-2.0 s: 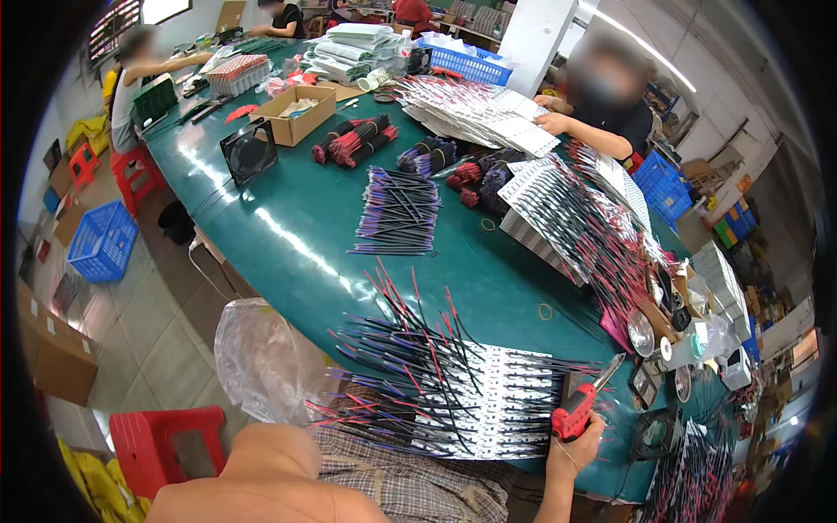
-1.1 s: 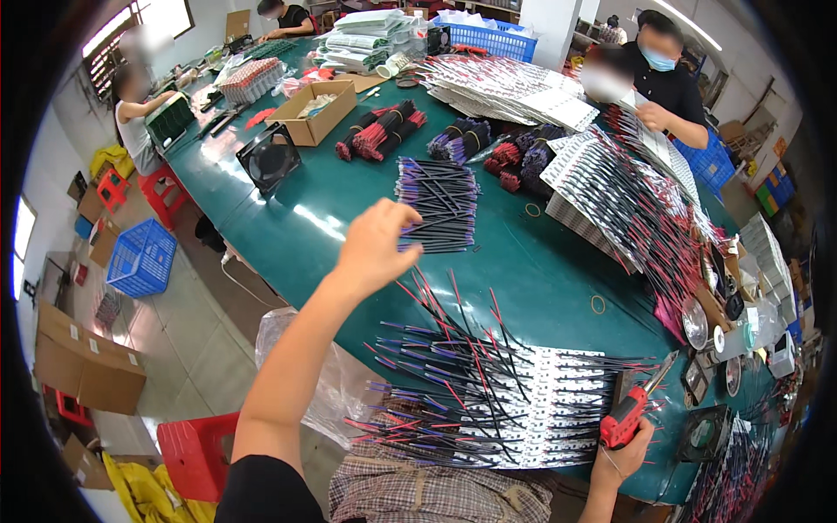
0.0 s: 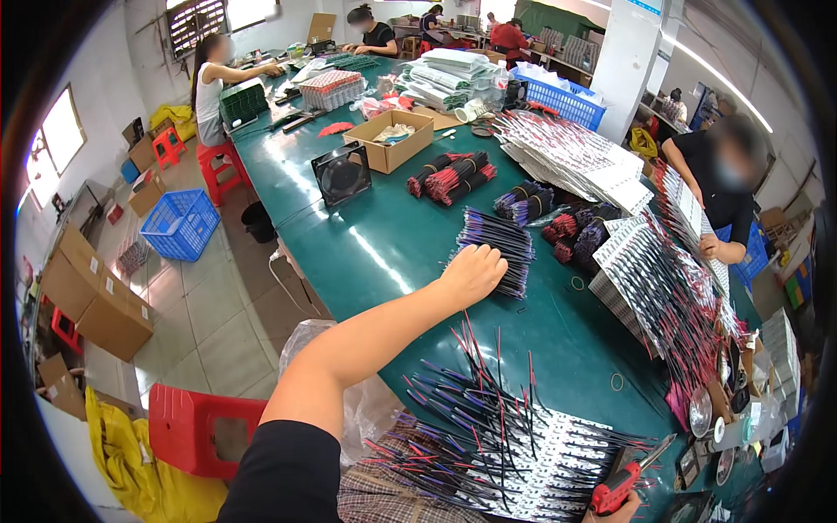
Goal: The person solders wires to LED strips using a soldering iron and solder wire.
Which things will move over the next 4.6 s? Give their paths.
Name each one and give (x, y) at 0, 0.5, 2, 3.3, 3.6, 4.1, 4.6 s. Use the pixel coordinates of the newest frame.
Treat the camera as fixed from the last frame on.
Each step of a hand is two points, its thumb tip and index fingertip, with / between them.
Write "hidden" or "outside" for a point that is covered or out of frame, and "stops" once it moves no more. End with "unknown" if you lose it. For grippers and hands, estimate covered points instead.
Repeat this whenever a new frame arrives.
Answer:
bundle of black wires with blue tips: (497, 254) (495, 257) (445, 270) (578, 497) (558, 442) (554, 435) (557, 466)
left hand: (494, 274)/(494, 270) (492, 277)/(492, 265) (454, 263)/(450, 255) (555, 493)/(560, 487) (519, 426)/(525, 417) (519, 423)/(542, 402) (515, 449)/(527, 443)

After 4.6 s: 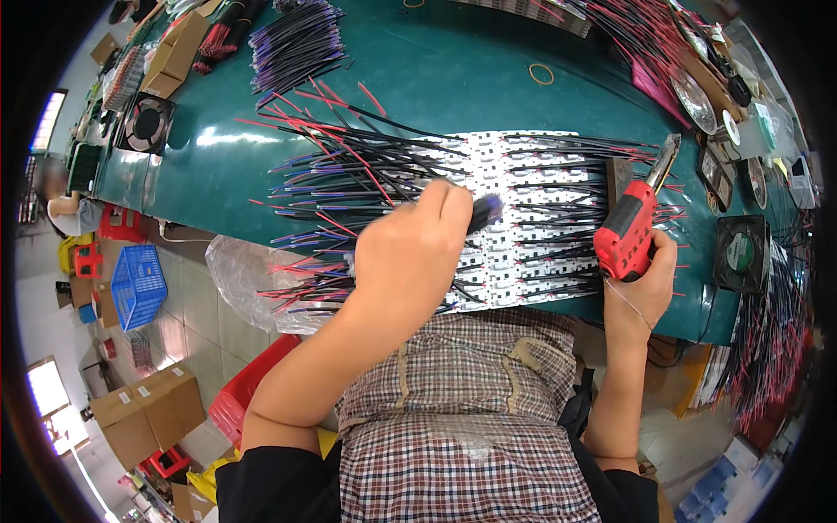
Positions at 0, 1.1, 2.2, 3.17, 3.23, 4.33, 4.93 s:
red soldering gun: (629, 225) (679, 278) (600, 247) (606, 253) (607, 253) (599, 255) (617, 257)
bundle of black wires with blue tips: (458, 222) (447, 128) (450, 123) stops
left hand: (439, 222)/(445, 206) (458, 139)/(435, 135) (463, 131)/(447, 124) unknown
right hand: (610, 254)/(648, 230) (623, 322)/(636, 277) (550, 279)/(552, 282) (554, 285)/(561, 270) (554, 285)/(559, 271) (547, 288)/(554, 274) (564, 286)/(564, 289)

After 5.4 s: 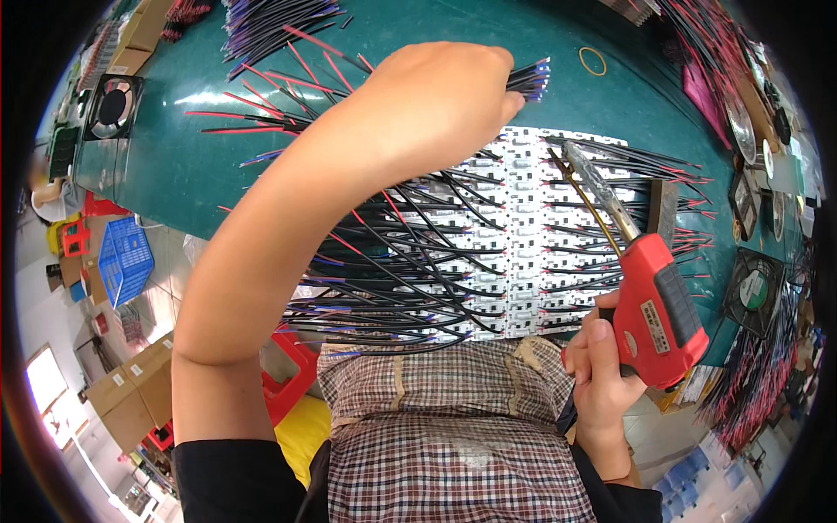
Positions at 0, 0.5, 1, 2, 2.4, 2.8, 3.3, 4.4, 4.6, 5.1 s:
red soldering gun: (657, 301) (650, 314) (637, 312) (623, 300) (623, 300) (632, 309) (626, 302) (626, 308) (624, 306) (627, 315)
bundle of black wires with blue tips: (471, 98) (469, 125) (467, 135) (468, 145) (469, 144) (469, 138) (470, 139) (468, 137) (471, 140) (471, 143)
left hand: (514, 104)/(480, 89) (482, 139)/(454, 127) (487, 147)/(462, 134) (491, 155)/(467, 141) (490, 156)/(463, 143) (489, 149)/(470, 137) stops
right hand: (594, 318)/(599, 296) (588, 334)/(594, 308) (574, 334)/(581, 305) (565, 325)/(572, 309) (566, 325)/(571, 312) (572, 329)/(573, 323) (565, 323)/(567, 316) (568, 329)/(568, 326) (568, 327)/(569, 316) (566, 334)/(570, 326)

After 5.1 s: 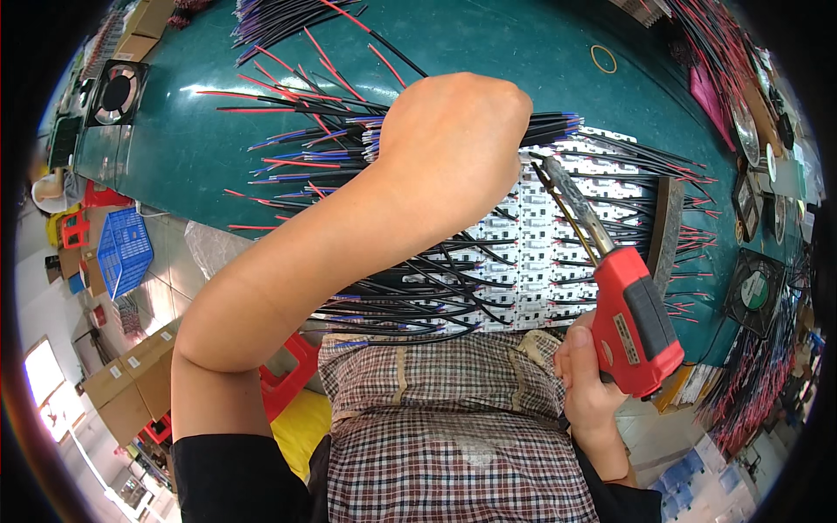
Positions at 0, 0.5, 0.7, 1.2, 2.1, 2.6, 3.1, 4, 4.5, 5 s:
red soldering gun: (633, 310) (629, 303) (622, 304) (640, 317) (648, 332) (622, 323) (610, 318) (619, 327) (613, 326) (622, 334)
bundle of black wires with blue tips: (481, 133) (480, 131) (480, 132) (479, 132) (487, 139) (473, 156) (475, 156) (476, 151) (476, 163) (475, 163)
left hand: (501, 145)/(484, 131) (500, 144)/(483, 131) (499, 144)/(484, 131) (500, 147)/(484, 132) (525, 140)/(501, 119) (510, 164)/(484, 147) (505, 164)/(482, 150) (503, 161)/(480, 150) (505, 172)/(485, 160) (503, 174)/(485, 160)
right hand: (573, 328)/(577, 319) (570, 324)/(576, 310) (568, 320)/(571, 313) (581, 331)/(584, 329) (587, 346)/(591, 335) (561, 341)/(568, 328) (552, 341)/(557, 328) (558, 343)/(565, 328) (556, 340)/(560, 331) (564, 345)/(566, 340)

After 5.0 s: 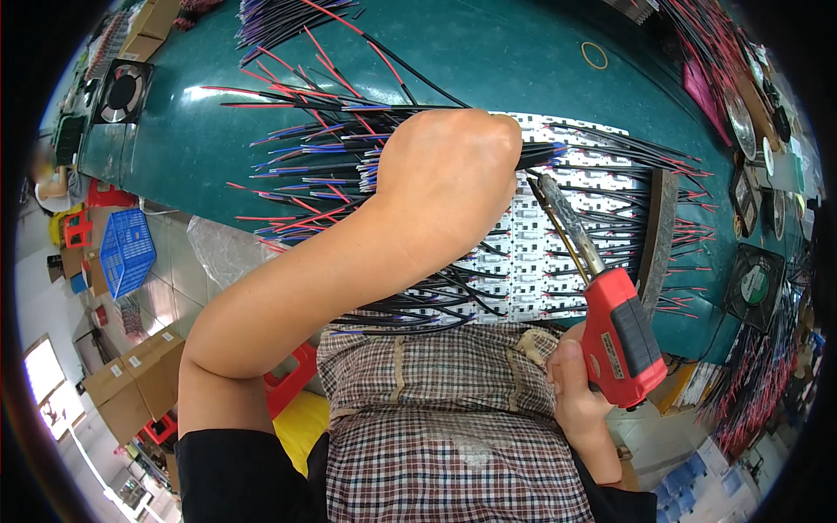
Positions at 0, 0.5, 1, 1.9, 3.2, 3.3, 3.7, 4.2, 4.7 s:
red soldering gun: (620, 328) (632, 334) (616, 344) (602, 336) (606, 339) (610, 342) (628, 351) (633, 364) (624, 367)
bundle of black wires with blue tips: (471, 160) (472, 153) (464, 180) (470, 181) (472, 175) (472, 175) (471, 174) (480, 189) (465, 197)
left hand: (498, 170)/(481, 157) (507, 161)/(492, 136) (498, 186)/(487, 163) (500, 191)/(480, 179) (499, 183)/(484, 167) (498, 181)/(483, 167) (508, 183)/(492, 159) (503, 179)/(507, 152) (495, 201)/(486, 178)
right hand: (561, 340)/(563, 336) (574, 346)/(576, 337) (557, 362)/(572, 330) (542, 357)/(548, 338) (550, 354)/(553, 349) (557, 355)/(559, 354) (571, 361)/(573, 359) (574, 371)/(581, 367) (566, 379)/(573, 362)

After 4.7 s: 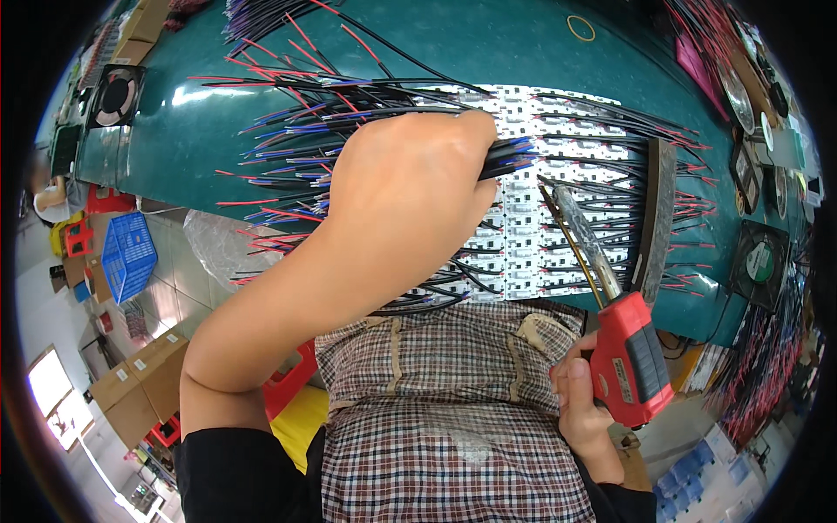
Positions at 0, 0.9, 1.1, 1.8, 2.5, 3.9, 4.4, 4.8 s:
red soldering gun: (629, 349) (610, 335) (608, 333) (617, 337) (606, 335) (625, 356) (607, 345) (603, 340)
bundle of black wires with blue tips: (451, 173) (453, 184) (453, 183) (457, 181) (455, 182) (449, 187) (449, 195) (449, 199)
left hand: (483, 176)/(473, 152) (488, 185)/(475, 170) (490, 184)/(477, 170) (483, 179)/(478, 175) (490, 182)/(476, 167) (499, 181)/(481, 165) (491, 203)/(473, 183) (492, 208)/(478, 187)
right hand: (568, 363)/(575, 345) (543, 354)/(551, 335) (544, 350)/(550, 334) (549, 354)/(555, 337) (551, 348)/(555, 342) (566, 368)/(573, 350) (542, 366)/(547, 348) (543, 358)/(546, 348)

